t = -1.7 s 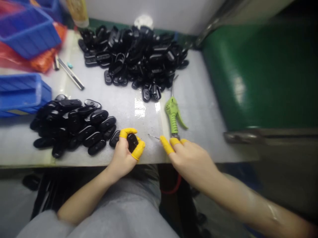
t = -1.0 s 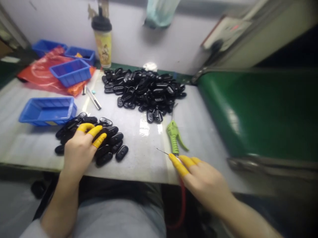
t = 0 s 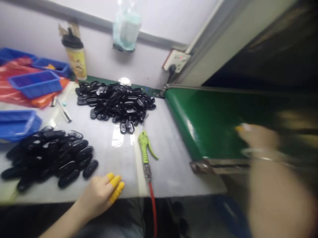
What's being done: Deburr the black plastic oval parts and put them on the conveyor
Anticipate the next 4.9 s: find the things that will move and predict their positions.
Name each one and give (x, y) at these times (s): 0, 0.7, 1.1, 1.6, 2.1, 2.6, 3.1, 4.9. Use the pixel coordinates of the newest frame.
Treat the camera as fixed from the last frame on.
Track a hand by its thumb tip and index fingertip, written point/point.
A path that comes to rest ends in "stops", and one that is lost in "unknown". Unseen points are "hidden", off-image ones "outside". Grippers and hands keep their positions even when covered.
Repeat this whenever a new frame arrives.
white-handled deburring tool: (246, 128) (135, 199) (141, 180) (134, 189) (137, 192) (137, 192) (132, 193) (146, 157)
black plastic oval part: hidden (115, 174) (108, 173) stops
left hand: (119, 183)/(120, 181) (124, 187)/(120, 160) (118, 172)/(116, 163) (118, 173)/(113, 161) (118, 174)/(114, 162) (116, 172)/(112, 162) (115, 172)/(113, 161) (116, 179)/(118, 160)
right hand: (236, 124)/(246, 134) (115, 203)/(109, 186) (123, 176)/(125, 164) (137, 186)/(125, 179) (136, 189)/(129, 190) (131, 184)/(126, 186) (125, 185)/(122, 193) (149, 165)/(144, 156)

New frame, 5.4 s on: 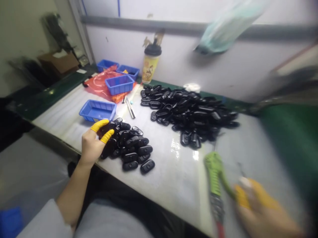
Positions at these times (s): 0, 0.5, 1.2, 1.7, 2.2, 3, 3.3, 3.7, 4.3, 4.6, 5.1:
white-handled deburring tool: (233, 186) (253, 188) (258, 192) (257, 192) hidden hidden (259, 202) stops
black plastic oval part: hidden (96, 132) (96, 132) (96, 131) (97, 132) (87, 127) (76, 132) (120, 161) (130, 184) (132, 192) (127, 183)
small white sponge: hidden hidden hidden hidden hidden (102, 104) (130, 134) (182, 186) (151, 190) (146, 191) (146, 194)
left hand: (111, 129)/(106, 122) (94, 130)/(94, 128) (94, 131)/(96, 126) (96, 134)/(99, 127) (96, 134)/(97, 123) (87, 129)/(85, 120) (80, 131)/(81, 125) (121, 168)/(123, 152) (148, 196)/(144, 179) (142, 193)/(147, 186) (144, 191)/(142, 188)

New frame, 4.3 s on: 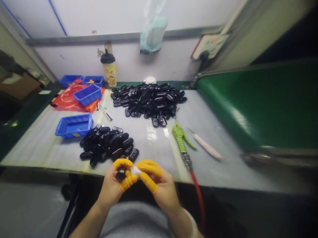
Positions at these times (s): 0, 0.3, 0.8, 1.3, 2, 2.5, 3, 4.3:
black plastic oval part: (121, 175) (125, 181) (119, 176) (112, 167) (98, 167) (87, 172) (113, 172) (121, 169)
small white sponge: (136, 171) (134, 173) (133, 176) (126, 165) (110, 161) (100, 163) (125, 172) (151, 177)
white sponge scrap: hidden hidden hidden (140, 168) (107, 132) (85, 124) (87, 122) (87, 122)
left hand: (135, 176)/(130, 166) (132, 177)/(134, 170) (133, 175)/(130, 173) (122, 165)/(125, 159) (108, 161)/(109, 155) (96, 164)/(97, 161) (121, 169)/(122, 169) (117, 162)/(127, 160)
right hand: (139, 174)/(140, 168) (134, 177)/(133, 172) (136, 173)/(135, 173) (141, 167)/(138, 161) (101, 136)/(100, 130) (84, 133)/(79, 129) (127, 177)/(123, 171) (151, 181)/(154, 175)

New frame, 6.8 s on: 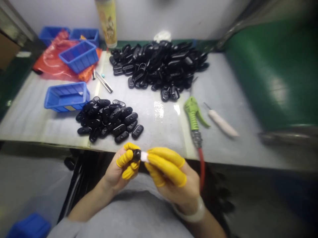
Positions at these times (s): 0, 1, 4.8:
black plastic oval part: (136, 155) (129, 157) (51, 128)
small white sponge: (144, 156) (139, 154) (151, 135)
left hand: (132, 152)/(137, 153) (126, 154)/(130, 153) unknown
right hand: (147, 160)/(142, 156) (145, 165)/(138, 158) (152, 137)/(153, 134)

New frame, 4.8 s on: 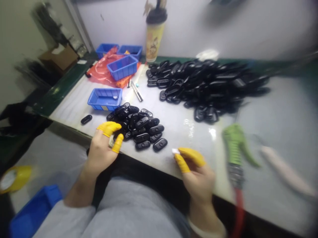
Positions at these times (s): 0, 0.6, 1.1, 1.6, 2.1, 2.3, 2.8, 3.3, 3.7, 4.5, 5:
black plastic oval part: (117, 135) (122, 146) (126, 160) (127, 162) hidden hidden hidden hidden hidden hidden hidden
black plastic oval part: (112, 129) (112, 129) (112, 129) (112, 129) (112, 129) (112, 129) (112, 129) (112, 129) (112, 131) (120, 149) (137, 165)
small white sponge: (175, 151) (175, 151) (175, 151) (176, 151) (159, 160) (173, 161) (179, 154) (180, 157) (178, 158) (179, 159) (162, 166)
right hand: (176, 154)/(178, 151) (176, 154)/(177, 151) (176, 155)/(178, 151) (175, 155)/(178, 150) (160, 166)/(164, 162) (170, 164)/(174, 160) (179, 158)/(182, 155) (180, 160)/(183, 156) (178, 161)/(181, 159) (178, 162)/(181, 160) (166, 171)/(165, 166)

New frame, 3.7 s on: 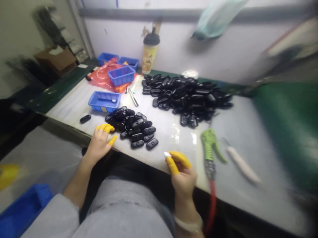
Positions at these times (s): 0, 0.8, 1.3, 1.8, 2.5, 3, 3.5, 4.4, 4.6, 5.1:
black plastic oval part: (110, 130) (118, 145) (134, 159) (140, 164) (143, 164) (143, 164) (127, 152) (87, 118) stops
small white sponge: (167, 155) (168, 156) (154, 158) (147, 163) (154, 154) (153, 155) (166, 147) stops
left hand: (116, 136)/(116, 130) (113, 139)/(122, 135) (140, 168)/(142, 156) (144, 169)/(149, 158) (146, 172)/(151, 161) (145, 170)/(151, 161) (131, 154)/(133, 144) (112, 125)/(113, 115) (112, 123)/(112, 116) (109, 128)/(106, 121)
right hand: (167, 157)/(169, 155) (167, 158)/(170, 157) (157, 163)/(157, 157) (154, 169)/(150, 160) (156, 165)/(153, 156) (157, 164)/(152, 157) (167, 151)/(169, 147) stops

